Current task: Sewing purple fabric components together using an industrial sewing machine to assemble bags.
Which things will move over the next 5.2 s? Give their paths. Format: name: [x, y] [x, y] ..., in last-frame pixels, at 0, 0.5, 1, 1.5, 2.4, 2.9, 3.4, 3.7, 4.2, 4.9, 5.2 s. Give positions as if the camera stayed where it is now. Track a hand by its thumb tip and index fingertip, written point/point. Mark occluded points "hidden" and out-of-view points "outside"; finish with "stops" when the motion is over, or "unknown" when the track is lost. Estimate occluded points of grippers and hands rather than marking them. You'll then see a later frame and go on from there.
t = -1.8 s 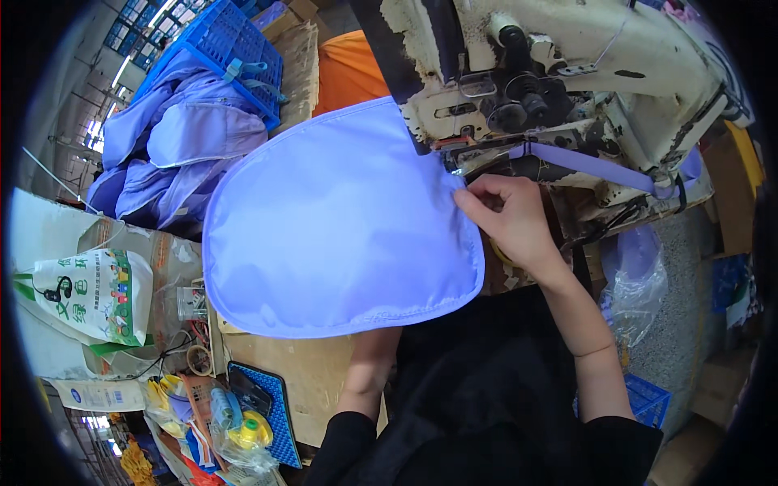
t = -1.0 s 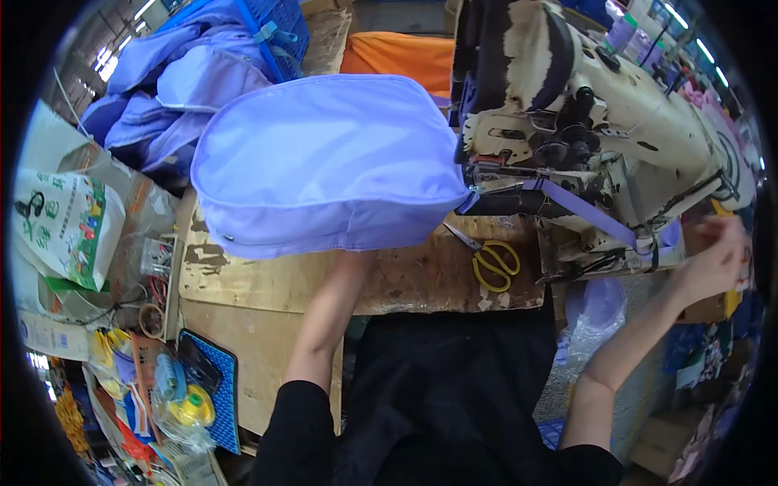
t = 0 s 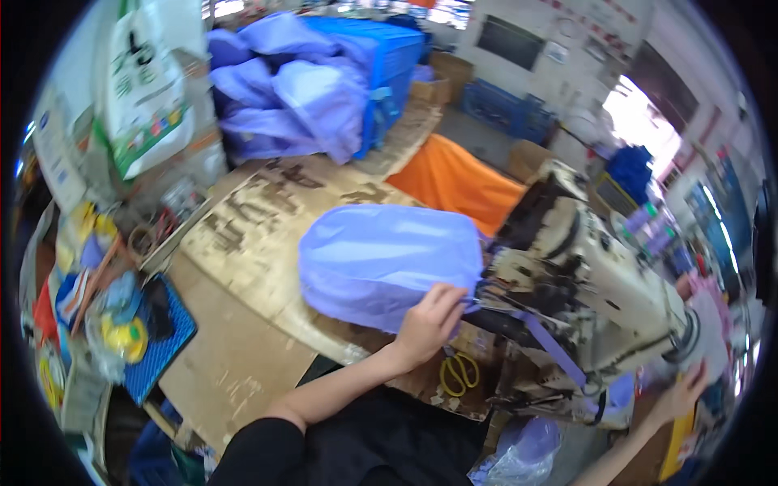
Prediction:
purple fabric bag: [389, 261] [355, 252] [355, 253] [373, 241] hidden hidden hidden hidden hidden hidden hidden
yellow-handled scissors: [457, 368] [451, 356] [417, 361] [454, 399] [462, 373] stops
purple binding tape: [556, 350] [556, 350] [556, 350] [556, 350] [556, 350] [556, 350] [540, 332] [546, 343] [553, 346] stops
pair of purple fabric bags: [319, 103] [319, 103] [319, 103] [319, 103] [319, 103] [319, 103] [319, 103] [319, 103] [319, 103] [319, 103] [294, 135]
left hand: [459, 303]/[466, 288] [354, 316]/[356, 310] [351, 324]/[354, 316] [343, 246]/[346, 259] [470, 294]/[466, 294] [407, 303]/[406, 299] [463, 299]/[468, 295] [467, 291]/[473, 283] [366, 265]/[371, 252] [281, 127]/[294, 95] [289, 156]/[293, 143]
right hand: [690, 372]/[695, 363] [453, 376]/[461, 359] [408, 377]/[425, 364] [441, 406]/[454, 399] [693, 369]/[699, 365] [714, 319]/[712, 321] [532, 323]/[537, 317] [529, 327]/[533, 329] [434, 354]/[436, 346] [397, 289]/[407, 273] [406, 284]/[412, 270]

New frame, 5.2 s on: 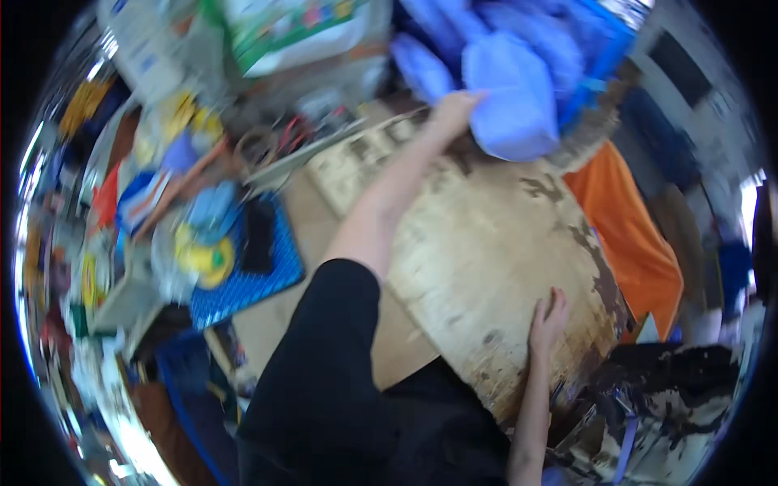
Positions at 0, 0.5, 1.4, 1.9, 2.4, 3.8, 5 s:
pair of purple fabric bags: [498, 91] [452, 198] [450, 334] stops
purple fabric bag: [469, 32] [469, 32] [469, 32] [498, 140] [385, 241] stops
purple fabric bag: hidden hidden [600, 65] [600, 65] [600, 65] [503, 52] [538, 349]
left hand: [476, 107]/[483, 93] [423, 260]/[451, 244] [445, 5]/outside [358, 91]/[386, 73] [323, 74]/[324, 75] outside [428, 242]/[433, 220]
right hand: [541, 303]/[553, 291] [570, 301]/[562, 288] [529, 248]/[528, 249] [526, 247]/[525, 247] [524, 247]/[523, 247] [529, 264]/[523, 261] [522, 235]/[507, 237]

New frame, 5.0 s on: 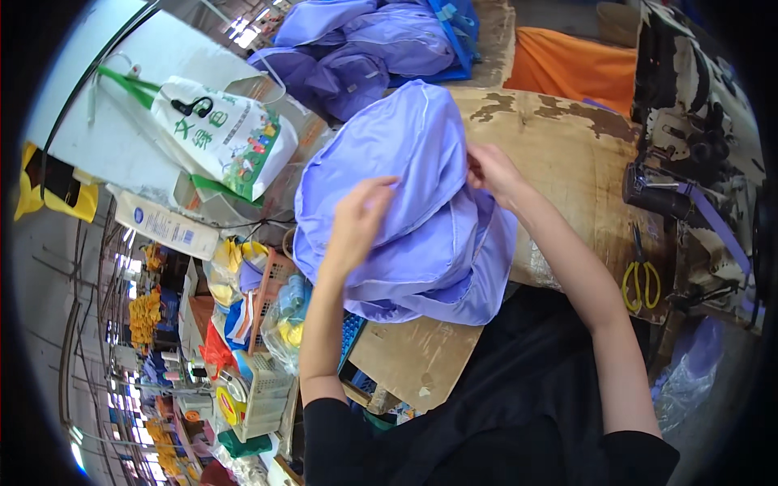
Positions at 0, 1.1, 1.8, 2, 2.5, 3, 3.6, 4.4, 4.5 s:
purple fabric bag: [383, 182] [446, 246] [546, 252] [548, 257] [619, 214] [634, 156] [609, 146] [557, 86] [553, 96]
left hand: [392, 201]/[390, 189] [324, 221]/[322, 210] [394, 245]/[385, 254] [394, 246]/[384, 260] [249, 131]/[259, 118] [309, 41]/[311, 46] [366, 25]/[369, 26] outside/[408, 19] [389, 23]/[395, 67]
right hand: [464, 150]/[455, 160] [561, 218]/[561, 175] [615, 264]/[626, 250] [623, 249]/[637, 255] [629, 217]/[623, 240] [619, 202]/[607, 208] [637, 193]/[625, 202] [626, 194]/[623, 226] [629, 188]/[622, 218]

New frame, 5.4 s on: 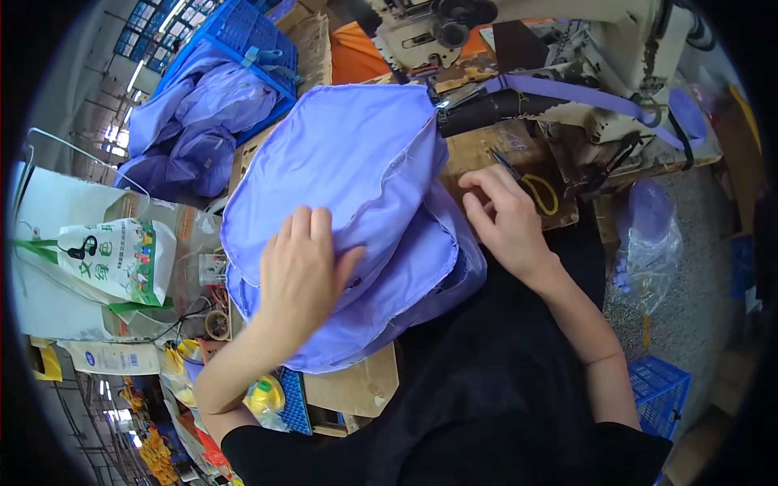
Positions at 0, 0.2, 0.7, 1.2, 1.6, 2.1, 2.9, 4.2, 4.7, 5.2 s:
purple fabric bag: [334, 188] [325, 206] [350, 218] [353, 219] [346, 184] [329, 123] [272, 117] [329, 185] [297, 207] [339, 190]
left hand: [349, 243]/[329, 228] [368, 271]/[358, 270] [300, 201]/[283, 198] [245, 199]/[255, 198] [231, 140]/[241, 141] [225, 66]/[229, 73] [247, 200]/[256, 197] [261, 150]/[259, 148] [180, 151]/[183, 119] [206, 196]/[205, 165]
right hand: [474, 203]/[466, 186] [432, 201]/[422, 179] [435, 149]/[441, 180] [451, 127]/[460, 152] [450, 131]/[466, 154] [451, 135]/[464, 159] [449, 128]/[449, 146] [441, 152]/[450, 181] [443, 123]/[442, 144] [451, 131]/[468, 152]

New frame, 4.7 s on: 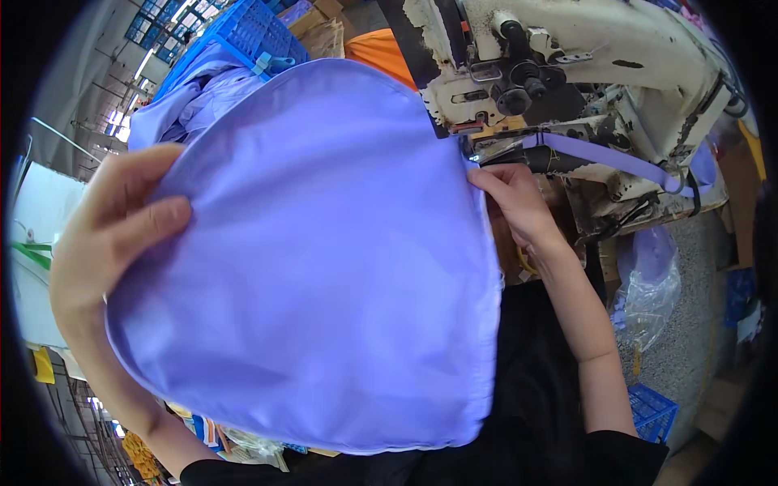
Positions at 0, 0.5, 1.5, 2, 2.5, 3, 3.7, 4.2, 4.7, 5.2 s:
purple fabric bag: [316, 261] [361, 246] [340, 143] [320, 125] [296, 227] [356, 249] [345, 228] [352, 218] [349, 214] [349, 232]
left hand: [186, 204]/[187, 155] [218, 252]/[213, 208] [236, 134]/[241, 108] [231, 156]/[220, 120] [385, 388]/[359, 378] [470, 331]/[426, 322] [357, 362]/[360, 342] [391, 277]/[381, 233] [403, 280]/[400, 226] [353, 335]/[371, 282]
right hand: [471, 172]/[467, 194] [479, 184]/[494, 208] [477, 183]/[481, 207] [464, 173]/[462, 208] [478, 168]/[471, 188] [492, 194]/[494, 215] unknown

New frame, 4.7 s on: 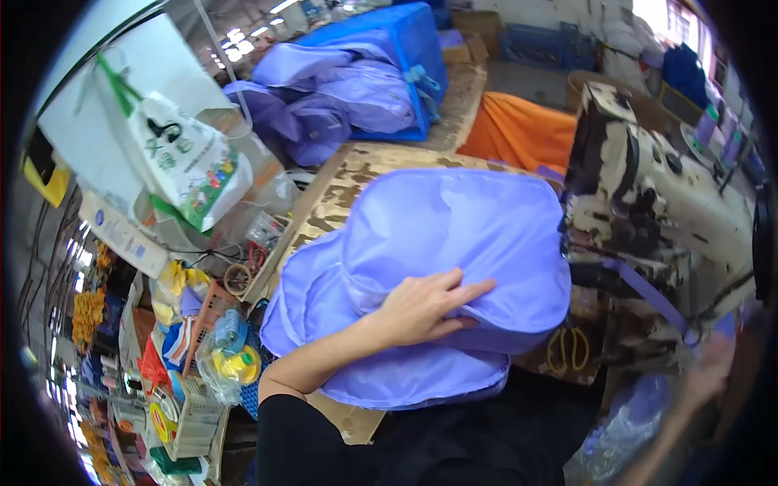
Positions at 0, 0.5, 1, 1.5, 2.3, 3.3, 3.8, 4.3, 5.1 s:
yellow-handled scissors: [566, 345] [561, 350] [549, 327] [548, 335] [603, 316] stops
purple fabric bag: [456, 249] [450, 263] [445, 257] [449, 259] [463, 274] [465, 273] [463, 271] stops
left hand: [466, 322]/[490, 280] [404, 346]/[446, 311] [396, 337]/[439, 304] [397, 344]/[437, 316] [524, 257]/[535, 254] [530, 283]/[537, 280] [529, 285]/[529, 281] [530, 284]/[531, 282] [447, 284]/[460, 277]
right hand: [666, 351]/[675, 331] [563, 361]/[573, 345] [526, 345]/[536, 325] [527, 354]/[540, 336] [528, 299]/[528, 320] [535, 304]/[537, 296] [544, 291]/[547, 282] [550, 299]/[548, 285] [540, 316]/[539, 315]

